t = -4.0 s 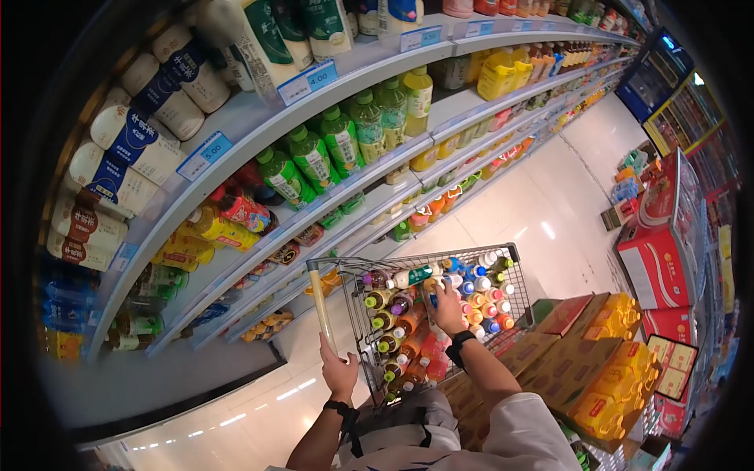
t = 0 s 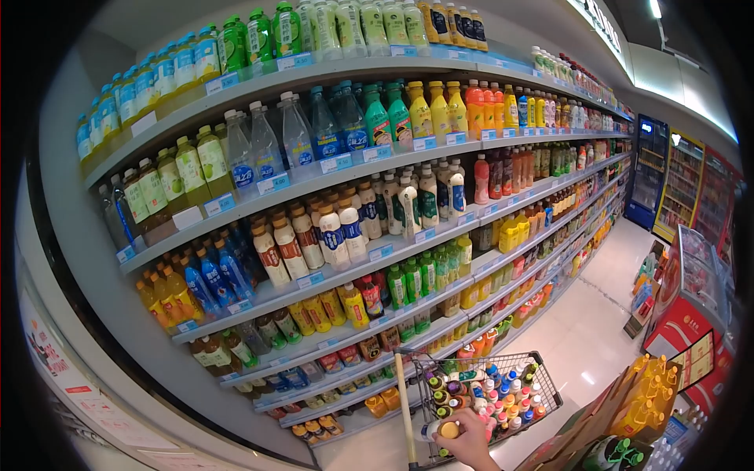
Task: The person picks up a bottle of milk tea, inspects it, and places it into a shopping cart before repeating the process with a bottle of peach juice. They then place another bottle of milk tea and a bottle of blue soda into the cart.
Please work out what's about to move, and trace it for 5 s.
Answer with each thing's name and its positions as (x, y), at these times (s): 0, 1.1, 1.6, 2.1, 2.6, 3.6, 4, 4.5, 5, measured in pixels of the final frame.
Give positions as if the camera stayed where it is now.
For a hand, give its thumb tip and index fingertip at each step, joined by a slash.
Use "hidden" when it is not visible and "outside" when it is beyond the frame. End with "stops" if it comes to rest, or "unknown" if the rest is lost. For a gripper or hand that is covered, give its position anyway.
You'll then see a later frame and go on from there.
gold-capped milk tea bottle with blue label: hidden (454, 405) (480, 419) (461, 446) (382, 413) (308, 381) (311, 348) (396, 261) (382, 224)

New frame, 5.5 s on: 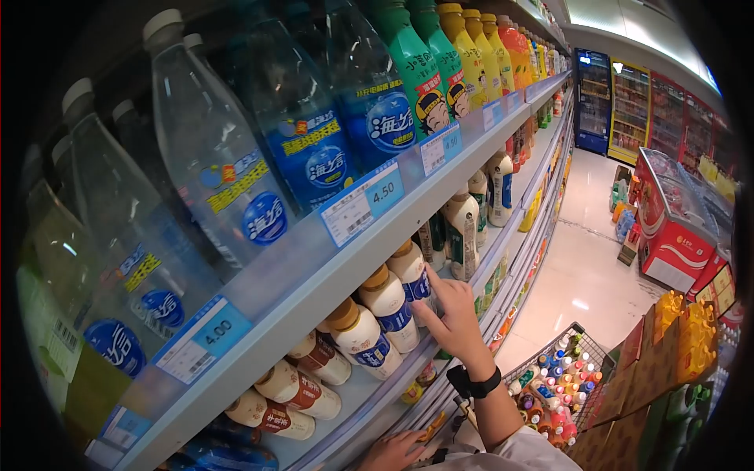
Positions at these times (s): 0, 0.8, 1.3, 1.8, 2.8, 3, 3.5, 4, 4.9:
white-capped milk tea bottle with blue label: hidden hidden hidden hidden hidden hidden (557, 320) (557, 320) (595, 314)
wire shopping cart full of drinks: (554, 389) (545, 395) (545, 396) (560, 387) (577, 343) (580, 332) (578, 310) stops
left hand: (421, 450)/(426, 440) outside outside outside (537, 430)/(533, 412) (542, 407)/(539, 390) (547, 379)/(538, 367) (588, 384)/(570, 383) (600, 367)/(580, 358)
right hand: (415, 308)/(429, 268) outside/(545, 466) outside (557, 469)/outside (591, 406)/(589, 412) (594, 395)/(593, 398) (590, 375)/(593, 380) (580, 317)/(581, 317) (608, 308)/(611, 302)

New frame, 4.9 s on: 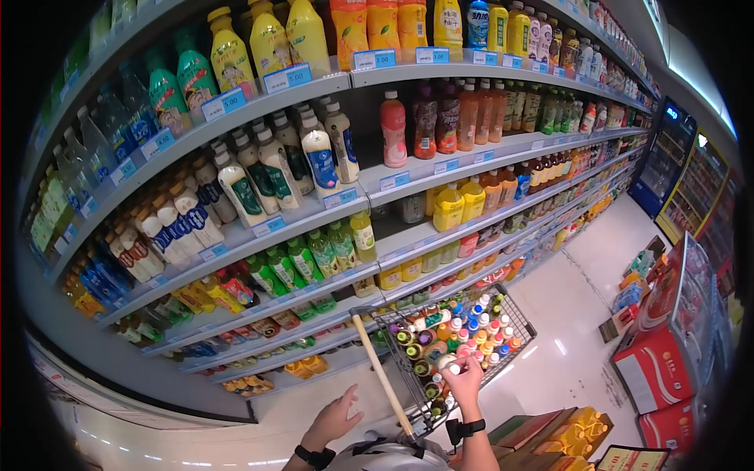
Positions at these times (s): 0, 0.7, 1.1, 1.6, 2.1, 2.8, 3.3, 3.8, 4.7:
white-capped milk tea bottle with blue label: (450, 366) (421, 390) (428, 401) (412, 397) (406, 399) (421, 409) (437, 388) (422, 380) (382, 152)
left hand: (365, 414)/(355, 386) (412, 433)/(412, 405) (401, 451)/(434, 429) (378, 457)/(420, 435) (385, 458)/(418, 436) (382, 429)/(439, 440) (421, 432)/(428, 412) (406, 415)/(418, 399) (314, 410)/(309, 397)
right hand: (446, 370)/(456, 367) (475, 395)/(455, 377) (433, 432)/(422, 373) (434, 412)/(422, 364) (420, 410)/(432, 360) (454, 388)/(436, 371) (443, 389)/(465, 361) (418, 387)/(436, 358) (351, 165)/(383, 143)

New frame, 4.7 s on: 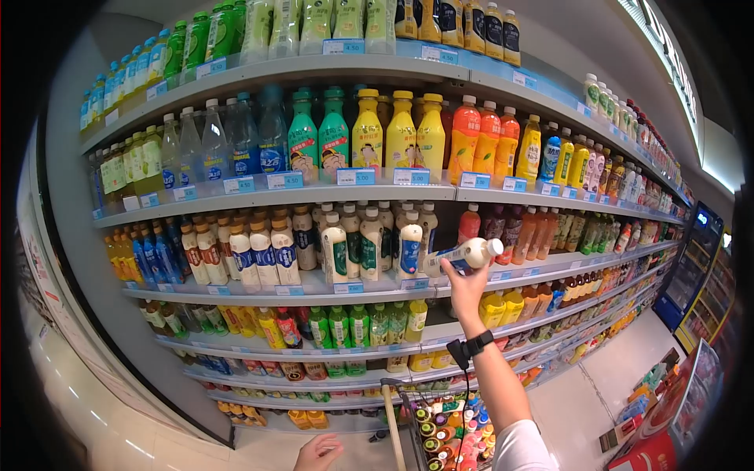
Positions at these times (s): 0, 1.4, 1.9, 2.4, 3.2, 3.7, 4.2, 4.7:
white-capped milk tea bottle with blue label: (464, 257) (431, 247) stops
left hand: (340, 449)/(338, 437) (325, 433)/(323, 423) unknown
right hand: (445, 262)/(470, 251) (447, 425)/(447, 424) unknown

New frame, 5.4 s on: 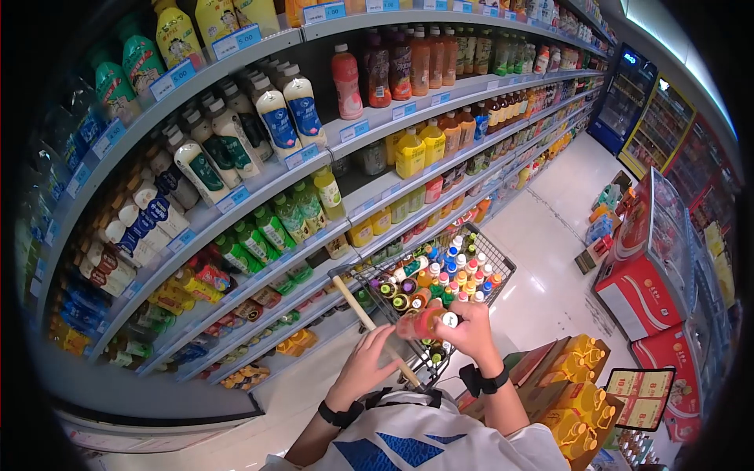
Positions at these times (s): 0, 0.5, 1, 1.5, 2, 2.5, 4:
pink peach juice bottle: (424, 324) (412, 330) (411, 305) (420, 304) (386, 309) (369, 309) (416, 313)
left hand: (400, 361)/(394, 332) (404, 392)/(421, 360) (426, 371)/(426, 338) (425, 367)/(423, 336) (384, 389)/(391, 353) (375, 386)/(383, 352) (426, 366)/(424, 339)
right hand: (436, 321)/(453, 321) (437, 328)/(428, 300) (415, 326)/(419, 289) (420, 326)/(439, 279) outside outside (409, 317)/(417, 274)

